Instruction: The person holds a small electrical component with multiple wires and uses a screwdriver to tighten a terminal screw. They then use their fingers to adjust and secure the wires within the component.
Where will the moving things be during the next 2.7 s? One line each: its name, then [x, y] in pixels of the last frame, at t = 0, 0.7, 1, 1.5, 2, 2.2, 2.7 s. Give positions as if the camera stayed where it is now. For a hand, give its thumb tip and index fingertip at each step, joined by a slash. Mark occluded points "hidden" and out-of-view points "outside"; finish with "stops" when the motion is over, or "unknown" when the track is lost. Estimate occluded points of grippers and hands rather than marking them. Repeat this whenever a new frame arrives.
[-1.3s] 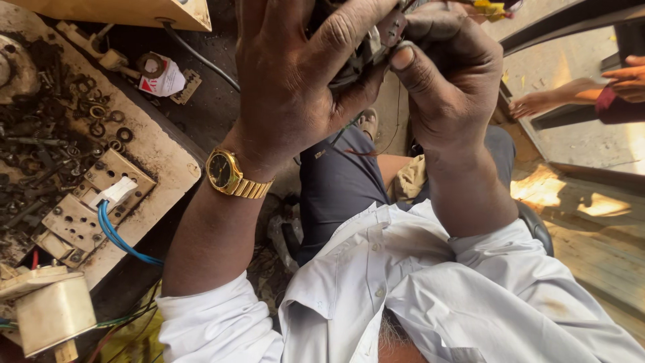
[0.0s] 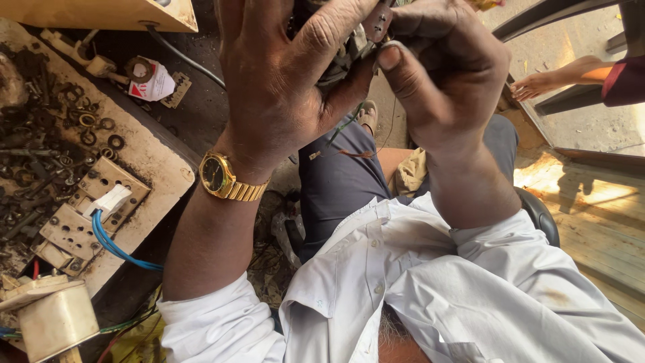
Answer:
small electric motor with wires: [345, 40] [315, 21] [310, 19] [305, 22] stops
left hand: [359, 65]/[357, 3] [369, 63]/outside [359, 62]/outside [351, 70]/[332, 0] [343, 78]/[332, 3] [340, 74]/[330, 3] [345, 78]/[333, 2]
right hand: [384, 49]/[392, 21] [355, 69]/[371, 35] [364, 64]/[375, 39] [358, 66]/[363, 51] [358, 64]/[360, 54] [354, 66]/[358, 55] [357, 72]/[365, 52]

